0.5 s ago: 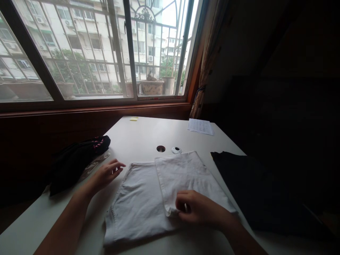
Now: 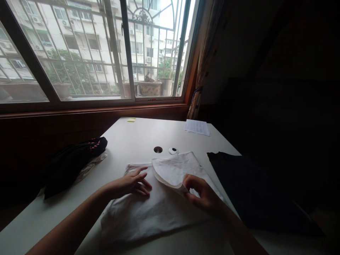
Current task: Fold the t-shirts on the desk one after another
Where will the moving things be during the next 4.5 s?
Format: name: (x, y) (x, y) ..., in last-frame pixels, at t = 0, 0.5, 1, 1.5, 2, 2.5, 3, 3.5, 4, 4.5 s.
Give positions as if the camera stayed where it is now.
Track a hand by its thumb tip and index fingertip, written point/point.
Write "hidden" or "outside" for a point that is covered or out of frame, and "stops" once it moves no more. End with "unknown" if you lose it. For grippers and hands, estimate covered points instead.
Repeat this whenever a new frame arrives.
white t-shirt: (164, 197) (166, 196) (158, 192) (152, 195) (155, 195) (154, 196) (154, 194) (155, 195) (156, 197) (161, 197)
left hand: (147, 171)/(148, 168) (163, 156)/(160, 149) (137, 147)/(140, 141) (119, 159)/(120, 151) (146, 179)/(148, 166) (128, 169)/(129, 160) (131, 170)/(135, 167) (131, 171)/(133, 172) (132, 177)/(137, 171) (130, 192)/(133, 189)
right hand: (185, 195)/(187, 195) (185, 201)/(188, 200) (145, 228)/(143, 239) outside/(115, 246) (174, 184)/(173, 170) (186, 180)/(185, 171) (193, 184)/(189, 175) (186, 192)/(183, 178) (194, 178)/(195, 169) (192, 180)/(188, 168)

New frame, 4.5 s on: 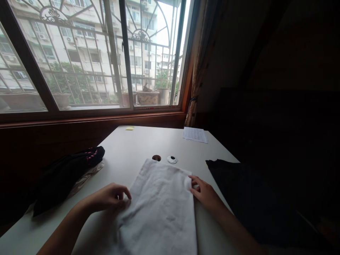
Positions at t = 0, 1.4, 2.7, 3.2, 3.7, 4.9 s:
white t-shirt: (159, 210) (159, 214) (161, 218) stops
left hand: (127, 206)/(130, 202) (139, 193)/(137, 195) (141, 193)/(145, 177) (160, 195)/(163, 178) (154, 176)/(154, 165) (153, 198)/(160, 183)
right hand: (192, 190)/(187, 177) (184, 190)/(181, 180) (172, 174)/(173, 164) (178, 183)/(175, 172) (179, 183)/(175, 172) (181, 181)/(177, 172)

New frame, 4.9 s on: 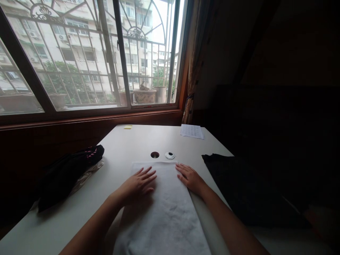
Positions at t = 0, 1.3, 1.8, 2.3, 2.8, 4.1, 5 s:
white t-shirt: (161, 209) (145, 191) (144, 188) (144, 188) (146, 191) (155, 185) (153, 180)
left hand: (152, 190)/(159, 177) (137, 174)/(136, 164) (164, 229)/(177, 209) (148, 183)/(153, 173) (138, 176)/(138, 165) (138, 175)/(139, 167) (128, 173)/(130, 164)
right hand: (178, 175)/(174, 167) (180, 174)/(176, 167) (180, 172)/(177, 168) (179, 176)/(176, 170) (178, 181)/(175, 173) (188, 173)/(190, 175) (151, 222)/(141, 201)

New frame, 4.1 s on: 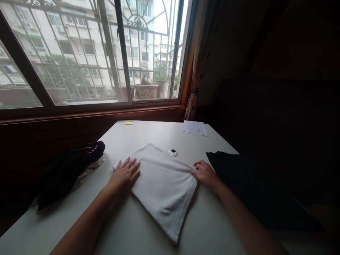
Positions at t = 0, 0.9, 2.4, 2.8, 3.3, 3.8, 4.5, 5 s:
white t-shirt: (158, 184) (157, 179) (158, 204) (158, 203) (159, 204) (158, 204) (164, 189) (170, 195)
left hand: (140, 173)/(141, 164) (129, 170)/(131, 161) (138, 173)/(138, 163) (126, 164)/(123, 158) (133, 169)/(131, 162) (134, 170)/(132, 162) (132, 168)/(132, 159) (134, 181)/(138, 167)
right hand: (192, 171)/(194, 173) (155, 223)/(144, 200) (176, 179)/(175, 167) (176, 178)/(175, 166) (155, 190)/(154, 173) (159, 174)/(159, 162) (177, 163)/(181, 155) (188, 168)/(193, 164)

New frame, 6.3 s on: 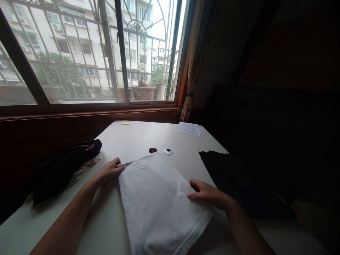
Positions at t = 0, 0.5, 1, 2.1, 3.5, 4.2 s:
white t-shirt: (158, 202) (157, 203) (158, 202) (218, 183) (249, 186) (250, 179)
left hand: (124, 167)/(120, 167) (127, 160)/(121, 160) (129, 168)/(126, 154) (180, 161)/(170, 142) (218, 178)/(217, 162) (174, 180)/(179, 169)
right hand: (189, 197)/(187, 192) (185, 196)/(182, 187) (184, 203)/(175, 185) (237, 180)/(228, 171) (269, 185)/(264, 178) (223, 206)/(214, 187)

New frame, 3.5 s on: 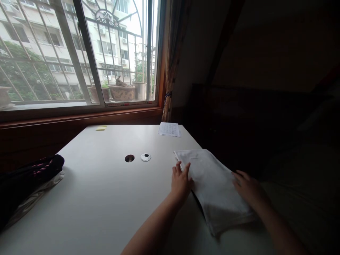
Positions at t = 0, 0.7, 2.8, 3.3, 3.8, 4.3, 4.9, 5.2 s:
black t-shirt with pink print: (25, 186) (25, 186) (129, 189) (143, 195) (148, 189) (134, 200) (138, 200) (144, 192)
left hand: (191, 180)/(190, 165) (148, 190)/(153, 178) (116, 199)/(118, 173) (126, 212)/(134, 206) (96, 182)/(98, 182) (39, 174)/(37, 173) (97, 197)/(104, 189) (97, 186)/(101, 186)
right hand: (234, 179)/(230, 173) (194, 210)/(186, 192) (167, 208)/(162, 190) (173, 209)/(170, 185) (190, 177)/(188, 166) (192, 170)/(188, 160) (170, 175)/(168, 168) (209, 163)/(212, 148)

